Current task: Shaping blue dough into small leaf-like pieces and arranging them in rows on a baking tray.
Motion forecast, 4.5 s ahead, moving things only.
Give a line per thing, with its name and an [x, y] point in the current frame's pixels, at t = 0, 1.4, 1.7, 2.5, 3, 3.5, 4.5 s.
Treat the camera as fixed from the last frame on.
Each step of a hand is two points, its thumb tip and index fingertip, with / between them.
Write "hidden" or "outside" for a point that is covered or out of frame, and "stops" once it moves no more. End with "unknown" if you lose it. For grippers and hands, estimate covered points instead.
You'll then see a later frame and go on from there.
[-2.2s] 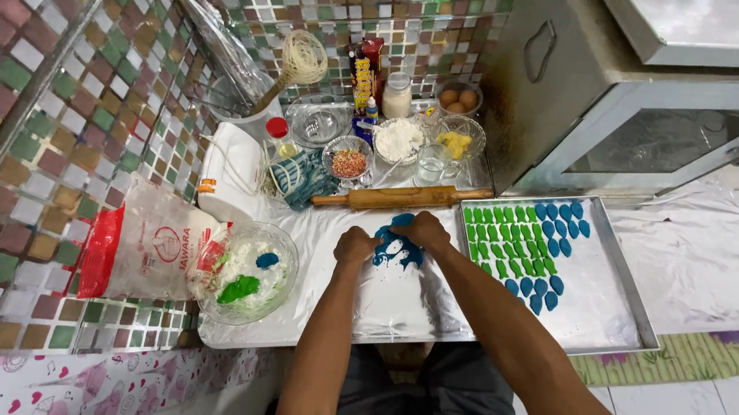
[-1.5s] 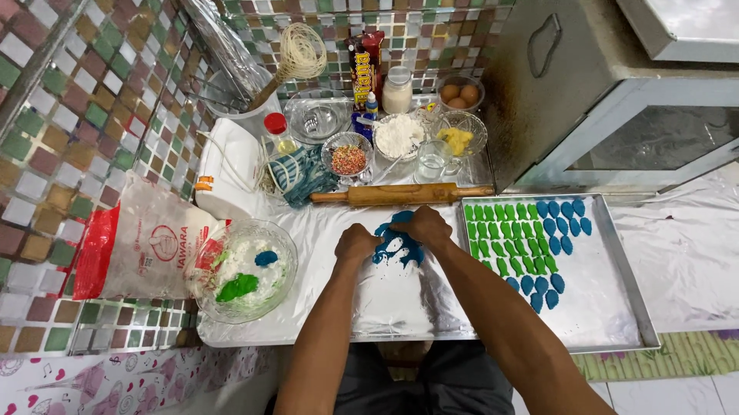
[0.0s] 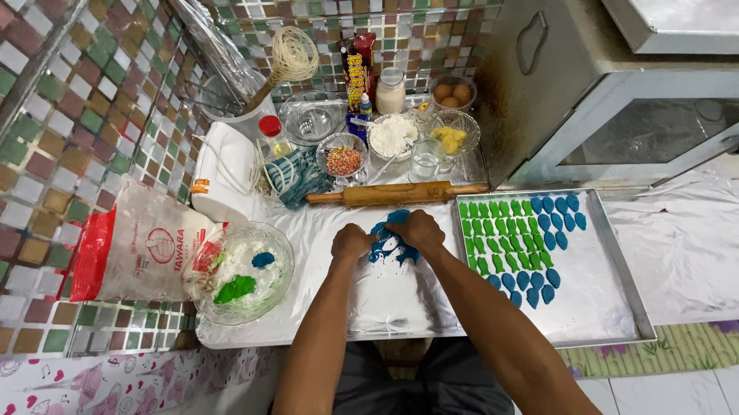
left hand: [377, 236]/[366, 245] [373, 240]/[372, 232] [375, 242]/[382, 232] [371, 239]/[378, 237] [371, 239]/[376, 236] [373, 238]/[378, 236] [395, 219]/[399, 221]
right hand: [385, 226]/[410, 226] [410, 222]/[414, 215] [410, 223]/[414, 215] [410, 225]/[414, 216] [412, 225]/[415, 216] [410, 226]/[414, 216] [406, 229]/[407, 201]

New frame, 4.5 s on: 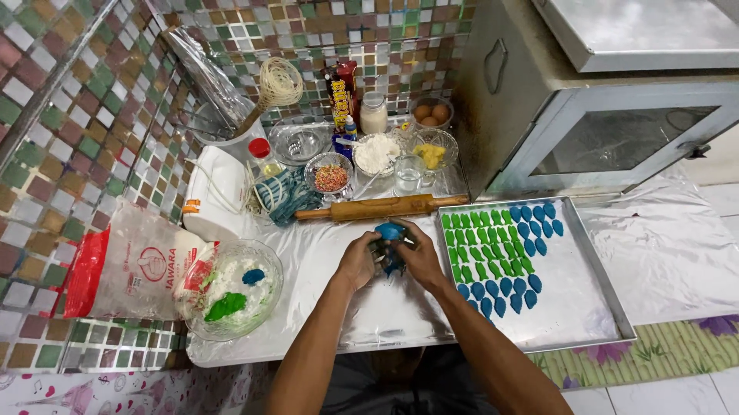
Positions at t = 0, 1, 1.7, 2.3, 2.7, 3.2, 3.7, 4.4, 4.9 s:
blue leaf-shaped dough piece: [390, 233] [534, 229] [560, 245] [556, 246] stops
small thin dough cutting tool: [406, 240] [538, 237] [554, 237] [566, 238] [567, 237] [568, 238] [569, 238] [526, 210] hidden
left hand: [381, 233]/[386, 235] [358, 243]/[365, 240] stops
right hand: [392, 242]/[392, 215] [529, 240]/[529, 224] [564, 242]/[566, 234] [562, 238]/[555, 235] [564, 237]/[557, 232] [552, 236]/[555, 236] [557, 236]/[556, 235] [514, 213]/[516, 204] [396, 244]/[396, 228]

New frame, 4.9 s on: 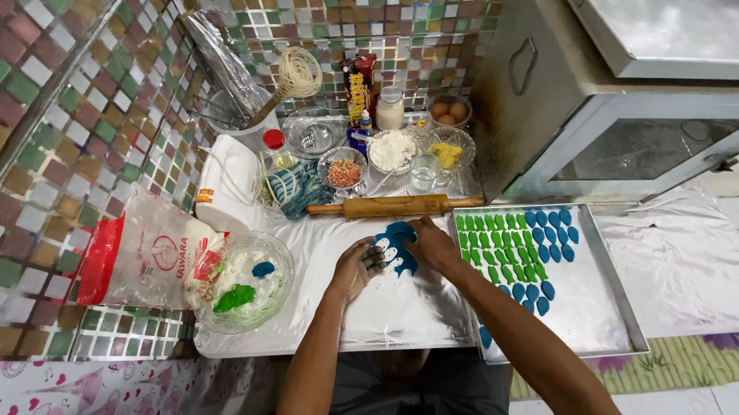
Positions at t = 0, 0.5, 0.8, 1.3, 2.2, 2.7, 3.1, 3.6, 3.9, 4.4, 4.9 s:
left hand: [367, 244]/[373, 239] [367, 243]/[373, 237] [367, 244]/[373, 238] [387, 230]/[387, 226] [389, 232]/[391, 231] stops
right hand: [407, 243]/[407, 227] [402, 250]/[404, 235] [402, 249]/[404, 236] [404, 247]/[403, 238] [404, 242]/[410, 241] stops

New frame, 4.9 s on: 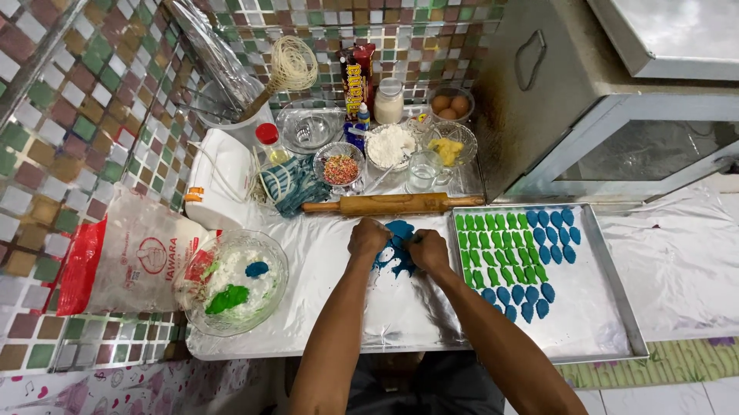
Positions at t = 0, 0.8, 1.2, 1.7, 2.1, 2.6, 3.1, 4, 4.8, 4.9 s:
blue leaf-shaped dough piece: hidden hidden hidden [372, 261] hidden hidden hidden hidden [384, 244] [390, 240]
small thin dough cutting tool: hidden [416, 239] [416, 240] [422, 241] [431, 244] [427, 247] [428, 247] [416, 251] [422, 242] [421, 238]
left hand: [386, 232]/[386, 232] [388, 236]/[383, 236] [384, 234]/[377, 237] [384, 229]/[385, 235] [388, 245]/[394, 234] [400, 251]/[401, 243] [392, 249]/[405, 238] [393, 248]/[398, 233] [393, 235]/[390, 229] [398, 240]/[395, 231]
right hand: [409, 242]/[408, 243] [413, 244]/[408, 244] [411, 244]/[409, 244] [410, 240]/[411, 243] [421, 238]/[419, 247] [421, 241]/[422, 250] [421, 242]/[421, 251] [410, 251]/[414, 247] [413, 241]/[412, 240] [415, 235]/[412, 235]

